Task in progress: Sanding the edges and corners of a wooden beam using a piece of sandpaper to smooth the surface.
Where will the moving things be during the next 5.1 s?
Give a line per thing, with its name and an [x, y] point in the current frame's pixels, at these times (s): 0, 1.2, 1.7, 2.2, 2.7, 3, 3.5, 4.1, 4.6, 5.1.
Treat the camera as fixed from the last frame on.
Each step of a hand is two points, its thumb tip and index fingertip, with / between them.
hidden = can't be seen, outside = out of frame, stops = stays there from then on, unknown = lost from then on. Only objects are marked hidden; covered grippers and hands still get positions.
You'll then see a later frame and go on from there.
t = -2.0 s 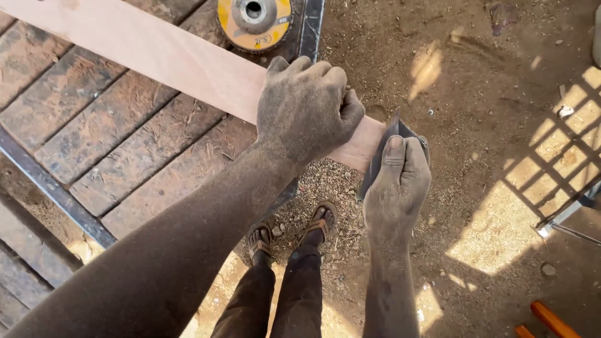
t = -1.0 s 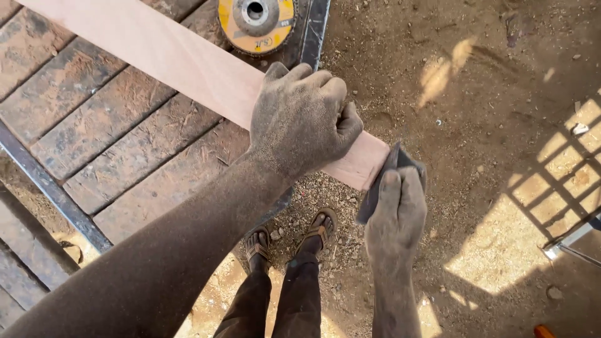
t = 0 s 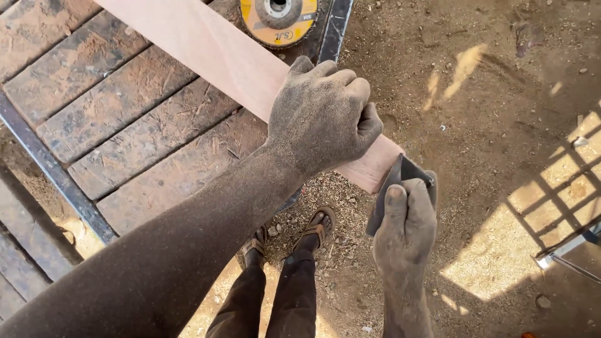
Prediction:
pale wooden beam with drilled holes: [199, 43] [217, 57] [218, 59] [216, 48] [221, 68] [240, 65] [232, 61] [211, 53] [202, 53] [200, 59]
folded dark sandpaper: [394, 183] [402, 177] [422, 141] [349, 270] [389, 277] [409, 257] [405, 182] [418, 166] [424, 162] [414, 162]
left hand: [366, 103]/[349, 113] [370, 107]/[349, 115] [370, 105]/[350, 115] [385, 112]/[354, 117] [400, 207]/[378, 165] [396, 139]/[359, 137] [383, 128]/[354, 135] [379, 119]/[357, 126] [377, 114]/[356, 117] [379, 107]/[354, 120]
right hand: [398, 190]/[385, 201] [398, 183]/[391, 193] [416, 142]/[405, 163] [344, 276]/[335, 285] [388, 277]/[373, 286] [431, 254]/[412, 237] [418, 178]/[409, 167] [432, 144]/[413, 145] [437, 142]/[412, 146] [436, 141]/[419, 136]

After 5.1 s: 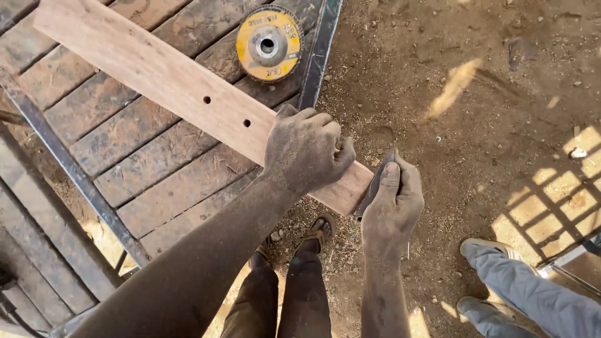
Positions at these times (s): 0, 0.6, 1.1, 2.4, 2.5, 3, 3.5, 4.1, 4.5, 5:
pale wooden beam with drilled holes: [203, 101] [203, 102] [205, 103] [210, 103] [209, 101] [208, 102] [209, 103] [210, 103] [216, 116] [211, 96]
folded dark sandpaper: [379, 181] [383, 183] [391, 185] [385, 187] [391, 195] [386, 185] [381, 172] [347, 262] [345, 288] [347, 262]
left hand: [348, 136]/[330, 146] [348, 134]/[331, 145] [347, 137]/[331, 145] [344, 139]/[334, 145] [346, 138]/[334, 144] [343, 140]/[332, 146] [344, 136]/[336, 142] [345, 135]/[332, 146] [340, 224]/[365, 163] [358, 185]/[320, 161]
right hand: [395, 165]/[385, 159] [386, 174]/[387, 156] [374, 191]/[378, 170] [393, 166]/[374, 172] [392, 175]/[372, 179] [389, 164]/[371, 178] [385, 152]/[370, 164] [347, 255]/[341, 235] [355, 278]/[355, 260] [369, 255]/[370, 234]

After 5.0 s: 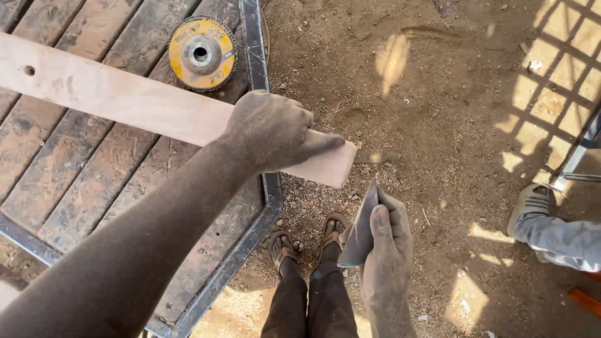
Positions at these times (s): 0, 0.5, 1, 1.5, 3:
pale wooden beam with drilled holes: [155, 108] [157, 92] [147, 84] [157, 85] [178, 95]
folded dark sandpaper: [362, 228] [358, 175] [357, 168] [364, 150] [371, 171]
left hand: [338, 144]/[293, 139] [313, 96]/[294, 118] [308, 93]/[293, 110] [307, 95]/[297, 113] [351, 118]/[314, 131]
right hand: [379, 210]/[372, 192] [368, 146]/[353, 143] [368, 156]/[354, 155] [372, 127]/[359, 148] [391, 146]/[378, 134]

